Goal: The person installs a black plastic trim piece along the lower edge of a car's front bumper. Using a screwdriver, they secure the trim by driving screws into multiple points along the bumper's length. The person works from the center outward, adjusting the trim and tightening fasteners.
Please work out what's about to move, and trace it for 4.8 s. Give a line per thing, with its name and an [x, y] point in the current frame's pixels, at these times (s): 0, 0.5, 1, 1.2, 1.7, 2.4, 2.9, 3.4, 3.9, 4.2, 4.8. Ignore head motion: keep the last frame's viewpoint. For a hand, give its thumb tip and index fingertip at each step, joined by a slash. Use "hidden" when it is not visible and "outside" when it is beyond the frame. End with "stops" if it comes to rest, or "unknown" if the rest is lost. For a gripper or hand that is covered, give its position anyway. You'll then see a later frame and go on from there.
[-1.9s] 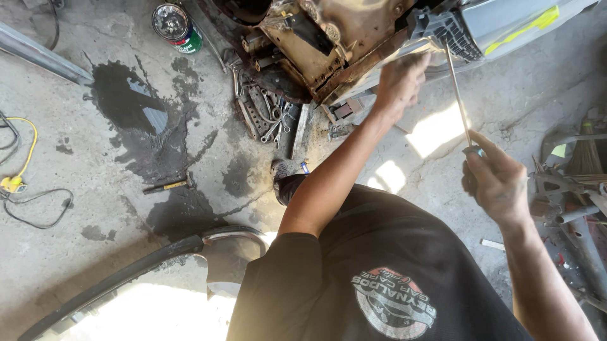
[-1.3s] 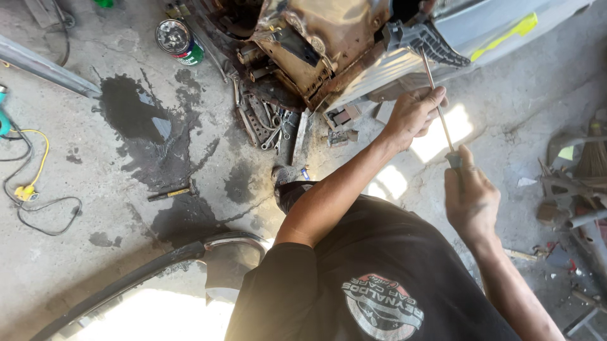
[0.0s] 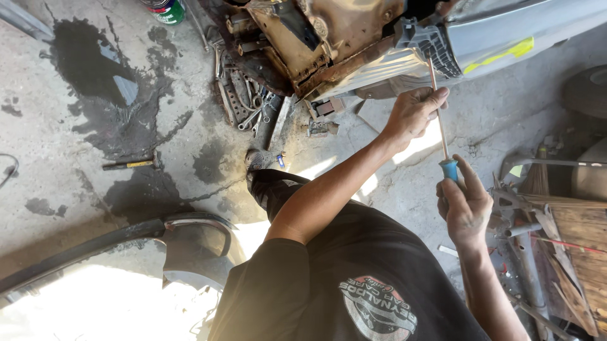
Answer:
long screwdriver with blue and black handle: [445, 146] [443, 143] [441, 160] [432, 173] [425, 202] [388, 221] [417, 218] [363, 220] [314, 206] [338, 206] [374, 194]
handful of small dark screws: hidden hidden hidden hidden hidden hidden [401, 149] [391, 156] [356, 147] [365, 143] [381, 128]
left hand: [444, 90]/[443, 110] [429, 94]/[432, 114] [355, 135]/[361, 135] [373, 122]/[376, 126] [382, 118]/[389, 117] [388, 134]/[388, 136] [407, 140]/[408, 139] [398, 142]/[397, 144] [366, 132]/[365, 140] [374, 128]/[373, 136] [389, 117]/[388, 122]
right hand: [449, 183]/[456, 158] [447, 179]/[451, 155] [442, 197]/[450, 175] [436, 210]/[445, 189] [428, 233]/[437, 213] [383, 253]/[395, 235] [418, 247]/[423, 227] [362, 248]/[367, 231] [307, 233]/[319, 218] [330, 233]/[341, 217] [372, 216]/[374, 203]

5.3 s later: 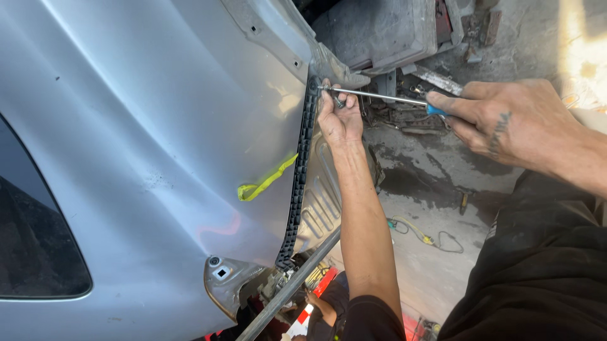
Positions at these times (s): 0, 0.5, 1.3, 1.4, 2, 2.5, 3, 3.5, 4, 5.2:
long screwdriver with blue and black handle: [414, 102] [399, 88] [401, 86] [403, 82] [409, 80] [410, 77] [397, 75] [400, 65] [408, 51] [394, 64]
handful of small dark screws: [339, 100] [341, 99] [348, 99] [350, 100] [388, 88] hidden hidden hidden hidden hidden
left hand: [322, 92]/[326, 81] [323, 90]/[326, 78] [332, 86]/[331, 78] [337, 85]/[336, 77] [362, 70]/[371, 63] [366, 53]/[374, 51] [364, 48]/[373, 43] [370, 47]/[381, 41] [372, 40]/[381, 32] [373, 45]/[381, 42]
right hand: [459, 125]/[438, 100] [449, 106]/[426, 79] [442, 101]/[427, 77] [445, 100]/[441, 78] [460, 102]/[440, 73] [471, 90]/[465, 61] [458, 80]/[455, 63] [465, 60]/[468, 39] [469, 16]/[486, 40] [454, 65]/[458, 36]

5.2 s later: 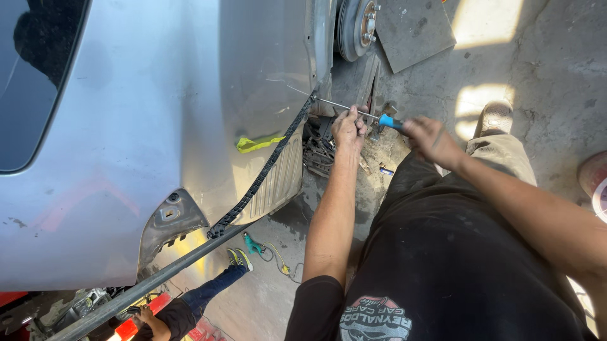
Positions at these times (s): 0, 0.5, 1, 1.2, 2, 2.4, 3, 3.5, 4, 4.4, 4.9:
left hand: [356, 101]/[361, 101] [359, 100]/[364, 99] [358, 95]/[362, 96] [353, 87]/[360, 93] [358, 89]/[368, 90] [360, 92]/[367, 95] [359, 96]/[365, 98] [357, 95]/[362, 97] [357, 94]/[361, 96] [353, 92]/[359, 94] [359, 97]/[368, 101]
right hand: [403, 131]/[404, 120] [410, 120]/[408, 130] [416, 110]/[413, 124] [408, 114]/[410, 111] [391, 128]/[396, 120] [402, 123]/[404, 108] [401, 119]/[402, 121] [403, 117]/[404, 119] [403, 120]/[408, 116] [405, 115]/[412, 114] [398, 131]/[403, 117]

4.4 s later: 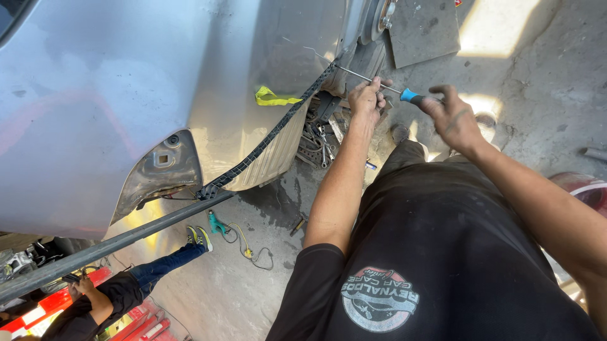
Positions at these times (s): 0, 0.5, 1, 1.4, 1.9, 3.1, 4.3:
left hand: [380, 68]/[385, 72] [386, 74]/[394, 80] [384, 76]/[389, 79] [385, 73]/[391, 77] [382, 76]/[386, 80] stops
right hand: [429, 100]/[432, 101] [420, 115]/[425, 102] [420, 106]/[424, 100] [421, 113]/[426, 99] [424, 102]/[421, 97] [417, 115]/[419, 99] [408, 114]/[415, 112]

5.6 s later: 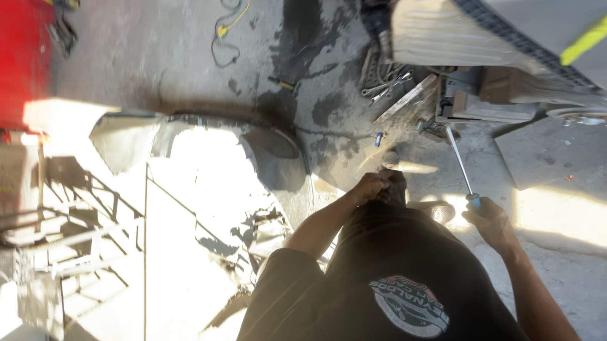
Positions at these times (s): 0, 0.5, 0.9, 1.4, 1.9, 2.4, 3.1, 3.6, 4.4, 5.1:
long screwdriver with blue and black handle: [468, 184] [399, 148] [348, 94] [349, 64] outside outside outside outside outside outside
left hand: [393, 181]/[397, 182] [351, 148]/[355, 144] [302, 127]/[307, 121] [273, 79]/[276, 76] outside outside outside outside outside outside
right hand: [466, 211]/[470, 203] [397, 162]/[400, 162] [352, 112]/[358, 113] [339, 67]/[346, 67] outside outside outside outside outside outside

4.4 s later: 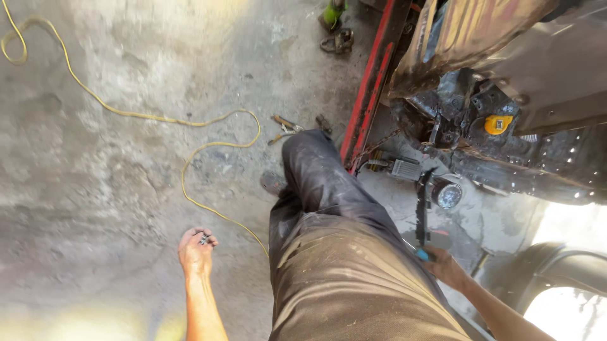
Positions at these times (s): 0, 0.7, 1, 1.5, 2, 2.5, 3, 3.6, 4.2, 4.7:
long screwdriver with blue and black handle: [417, 251] [301, 79] [306, 23] outside [386, 50] [451, 63] outside [417, 23] [433, 67] [453, 103]
long black plastic trim strip: [422, 216] [301, 64] outside outside outside outside outside outside [416, 7] [441, 24]
left hand: [201, 226]/[203, 222] [242, 80]/[253, 83] outside/[272, 8] outside outside outside outside outside outside outside
right hand: [420, 261]/[416, 248] [326, 99]/[326, 89] [336, 47]/[335, 29] [355, 16]/outside [366, 57]/[380, 54] [425, 35]/[435, 43] outside [413, 17]/[413, 21] [430, 62]/[430, 62] [457, 88]/[453, 92]

